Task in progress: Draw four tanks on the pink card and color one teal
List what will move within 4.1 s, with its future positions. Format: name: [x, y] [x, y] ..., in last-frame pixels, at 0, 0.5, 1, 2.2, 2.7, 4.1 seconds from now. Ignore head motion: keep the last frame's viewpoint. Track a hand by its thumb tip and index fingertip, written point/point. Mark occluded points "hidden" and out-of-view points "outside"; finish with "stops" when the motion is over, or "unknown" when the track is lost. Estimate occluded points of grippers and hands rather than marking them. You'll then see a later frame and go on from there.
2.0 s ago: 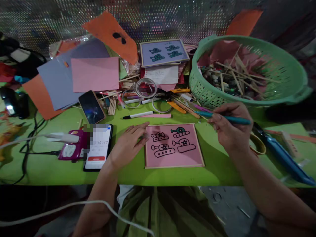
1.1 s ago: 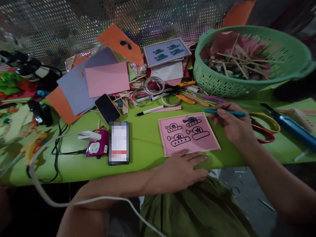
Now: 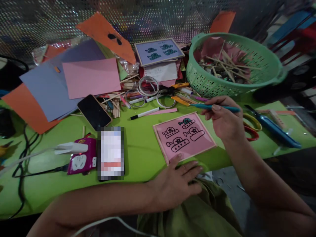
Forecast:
teal marker: [216, 107] [217, 116] [216, 117] stops
right hand: [210, 108]/[210, 106] [206, 117]/[211, 117] [203, 118]/[209, 119] stops

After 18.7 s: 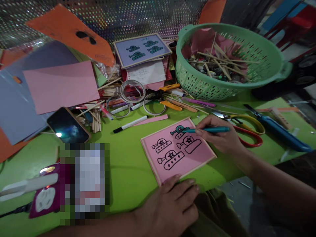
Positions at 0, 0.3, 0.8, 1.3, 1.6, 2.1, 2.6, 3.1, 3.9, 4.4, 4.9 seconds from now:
right hand: [192, 131]/[198, 132] [194, 130]/[199, 132] [195, 132]/[200, 133] [192, 133]/[198, 133] [193, 135]/[197, 135] [193, 135]/[198, 135] [193, 138]/[196, 136] [193, 134]/[199, 134] stops

